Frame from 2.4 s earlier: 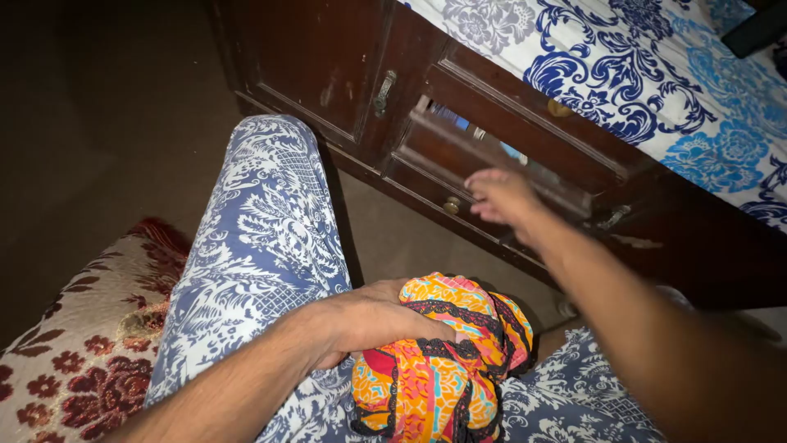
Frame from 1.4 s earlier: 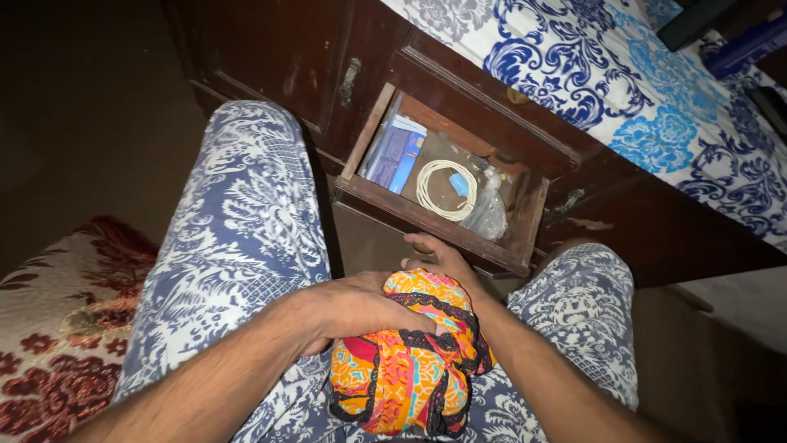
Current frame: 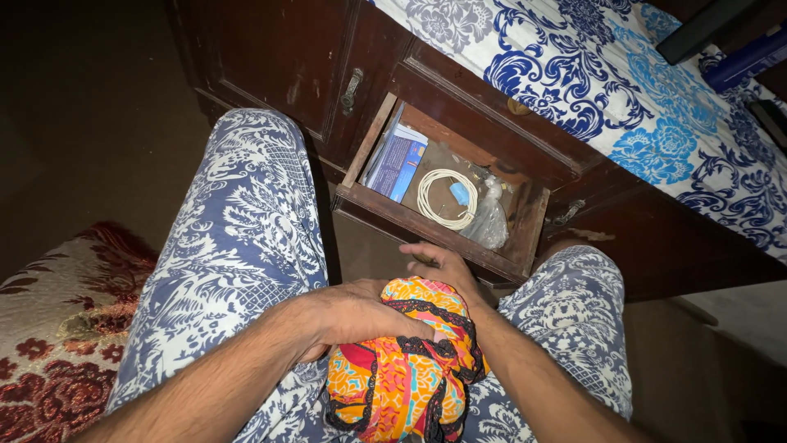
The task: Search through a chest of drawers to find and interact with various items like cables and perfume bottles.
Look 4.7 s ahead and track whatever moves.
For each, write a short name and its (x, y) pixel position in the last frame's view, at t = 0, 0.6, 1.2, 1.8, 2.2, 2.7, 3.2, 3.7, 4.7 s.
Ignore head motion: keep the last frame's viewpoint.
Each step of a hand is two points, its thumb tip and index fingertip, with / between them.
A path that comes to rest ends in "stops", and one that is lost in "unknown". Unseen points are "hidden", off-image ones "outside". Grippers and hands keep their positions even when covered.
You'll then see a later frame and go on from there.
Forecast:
orange patterned cloth with black lace: (406, 363) (417, 355) (413, 331) (416, 333) (411, 340) (411, 337) (524, 372) (572, 379) outside
wooden drawer with brass knob: (443, 199) (466, 159) stops
shallow wooden drawer with brass knob: (433, 199) (433, 199) (432, 196) (427, 211) (423, 231) (408, 230) stops
coiled black cable: hidden hidden hidden (424, 200) (424, 200) (424, 200) (424, 200) (415, 212) (450, 225)
left hand: (439, 336)/(435, 320) (437, 334)/(441, 313) (427, 316)/(431, 304) (426, 318)/(435, 309) (427, 323)/(428, 318) (427, 326)/(430, 312) (510, 411)/(525, 358) (529, 408)/(535, 362) (385, 239)/(384, 250)
right hand: (410, 268)/(403, 251) (457, 186)/(448, 167) (421, 223)/(425, 200) (404, 257)/(404, 242) (393, 276)/(393, 266) (398, 263)/(399, 263) (433, 254)/(434, 252) (404, 258)/(397, 251) (453, 223)/(459, 210)

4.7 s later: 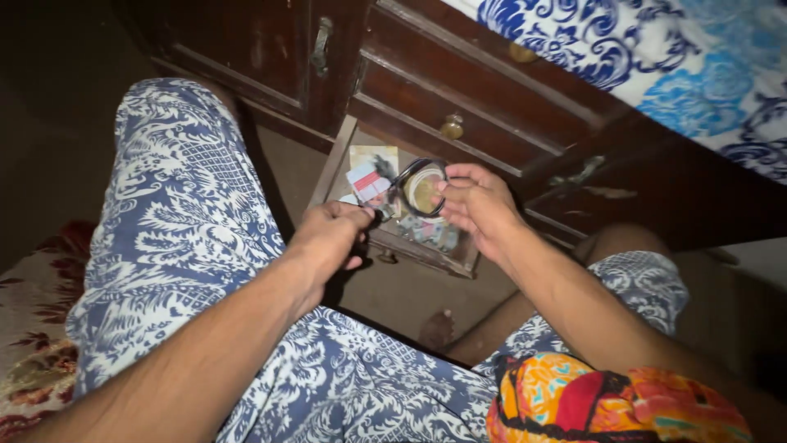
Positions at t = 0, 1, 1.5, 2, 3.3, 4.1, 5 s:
coiled black cable: (417, 190) (382, 305) (401, 270) (394, 266) (383, 243) (388, 245) (390, 249)
left hand: (371, 212)/(372, 224) (395, 243)/(392, 217) (382, 230)/(369, 214) (389, 238)/(381, 215) (362, 205)/(375, 213) (384, 222)/(385, 228) (390, 229)/(376, 214)
right hand: (444, 186)/(450, 171) (419, 233)/(415, 220) (430, 199)/(421, 197) (421, 206)/(419, 199) (428, 215)/(414, 203) (416, 235)/(414, 211) (406, 239)/(413, 225)

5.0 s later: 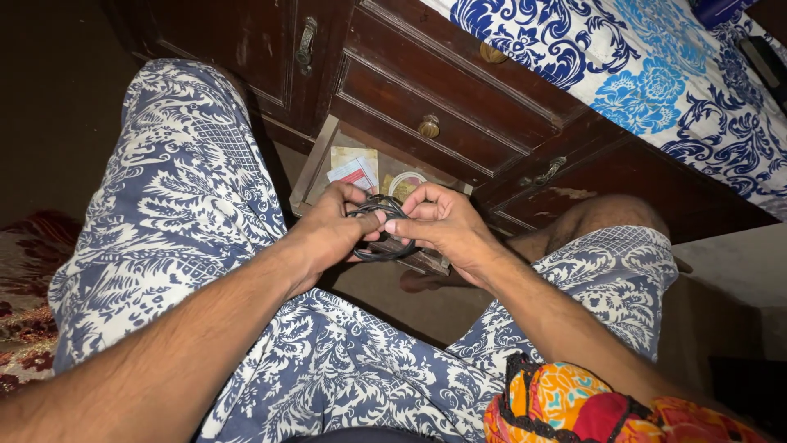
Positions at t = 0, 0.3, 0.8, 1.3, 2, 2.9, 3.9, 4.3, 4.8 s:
shallow wooden drawer with brass knob: (381, 194) (381, 194) (381, 194) (381, 194) (381, 194) (381, 194) (401, 169) (399, 158) (401, 169)
coiled black cable: (382, 228) (388, 236) (381, 234) (371, 243) (415, 159) stops
left hand: (381, 216)/(367, 203) (369, 237)/(370, 207) (367, 207)/(373, 214) (359, 205)/(365, 222) (345, 197)/(351, 234) (380, 274)/(363, 286) (383, 263)/(377, 272) (417, 261)/(412, 279) (416, 274)/(394, 301)
right hand: (396, 225)/(402, 213) (398, 233)/(394, 211) (396, 239)/(398, 219) (387, 255)/(392, 247) (418, 222)/(418, 226) (383, 275)/(388, 268) (407, 231)/(401, 226) (409, 204)/(402, 204) (418, 200)/(412, 206)

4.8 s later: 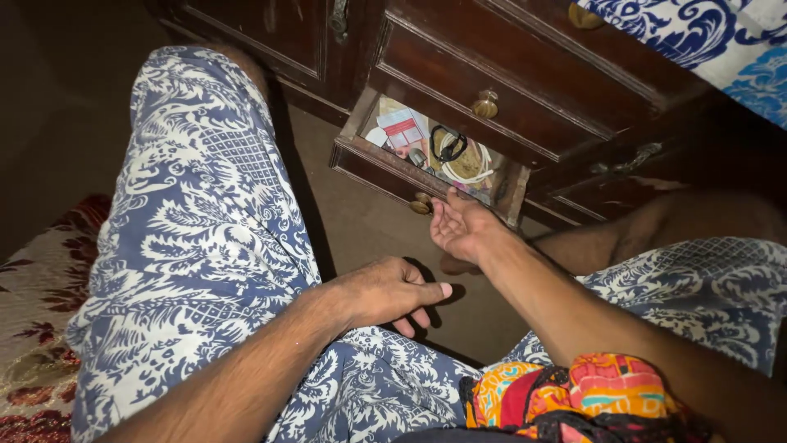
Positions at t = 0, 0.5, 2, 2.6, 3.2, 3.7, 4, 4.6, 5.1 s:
wooden drawer with brass knob: (488, 98) (488, 98) (488, 98) (481, 87) (468, 134) (440, 163) stops
shallow wooden drawer with brass knob: (430, 160) (431, 157) (443, 144) (440, 141) hidden hidden hidden hidden hidden
coiled white cable with blue plug: hidden hidden hidden hidden (449, 164) (449, 164) (449, 164) (455, 164) (482, 141)
left hand: (448, 288)/(423, 313) (430, 283)/(413, 304) (420, 277)/(410, 299) (438, 254)/(418, 284) (387, 180)/(386, 208) (391, 197)/(395, 211) (391, 206)/(398, 218) (391, 227)/(397, 230) (407, 206)/(408, 233)
right hand: (450, 188)/(444, 194) (413, 204)/(418, 207) (441, 162)/(437, 158) (488, 82)/(467, 105) (462, 186)/(458, 197) (423, 245)/(418, 254) (410, 262)/(418, 280) (435, 192)/(444, 205) (485, 155)/(515, 138)

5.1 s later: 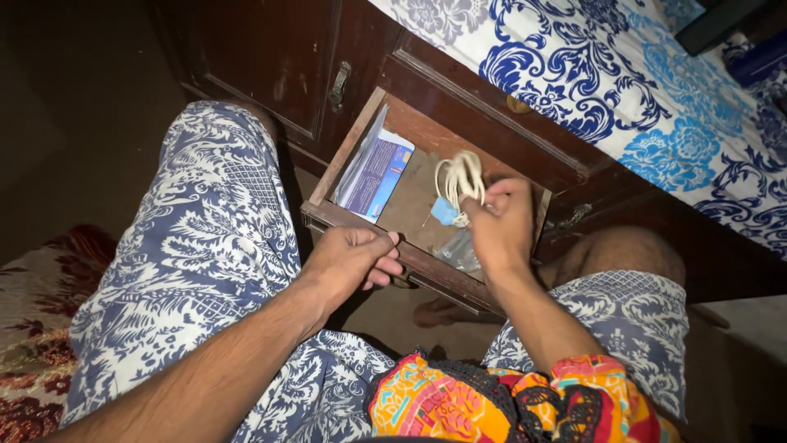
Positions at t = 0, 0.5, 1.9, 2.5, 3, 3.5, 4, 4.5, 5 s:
coiled white cable with blue plug: (459, 188) (439, 181) (429, 193) (430, 196) (429, 197) (417, 205) (421, 201) (421, 202) (427, 198)
left hand: (394, 236)/(393, 260) (396, 200)/(405, 218) (395, 230)/(405, 224) (412, 232)/(407, 231) (405, 237)/(404, 230) (398, 232)/(409, 225) (414, 230)/(420, 231) (403, 233)/(411, 235) (401, 239)/(407, 242)
right hand: (461, 201)/(486, 189) (477, 199)/(475, 185) (445, 221)/(438, 218) (446, 223)/(439, 221) (445, 221)/(440, 222) (449, 225)/(431, 229) (447, 222)/(433, 224) (451, 223)/(438, 224) (448, 221)/(443, 216)

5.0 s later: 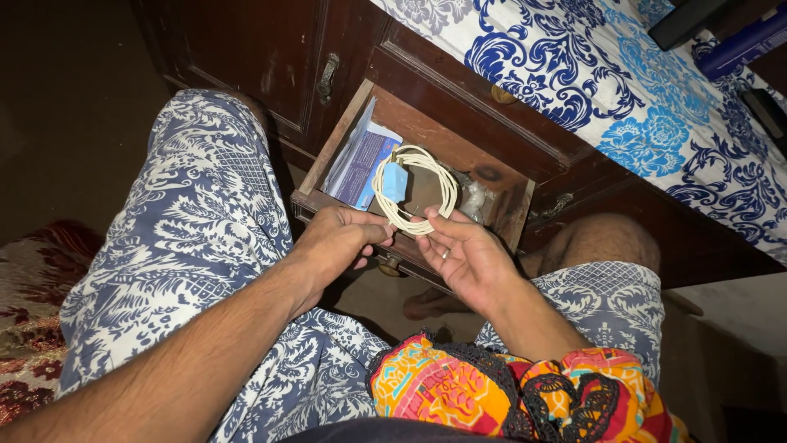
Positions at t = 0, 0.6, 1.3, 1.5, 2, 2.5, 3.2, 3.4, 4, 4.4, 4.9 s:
left hand: (388, 231)/(394, 234) (392, 230)/(406, 226) (399, 223)/(394, 230) (391, 219)/(386, 231) (375, 200)/(399, 212) (393, 205)/(402, 213) (381, 219)/(379, 238) (378, 223)/(376, 235) (387, 217)/(386, 234) (378, 221)/(387, 225) (386, 224)/(393, 222)
right hand: (435, 214)/(429, 209) (436, 214)/(431, 213) (425, 217)/(418, 213) (423, 222)/(420, 218) (431, 211)/(425, 212) (427, 214)/(418, 215) (418, 231)/(414, 224) (406, 239)/(405, 229) (417, 227)/(413, 223) (420, 225)/(413, 223) (427, 223)/(423, 217)

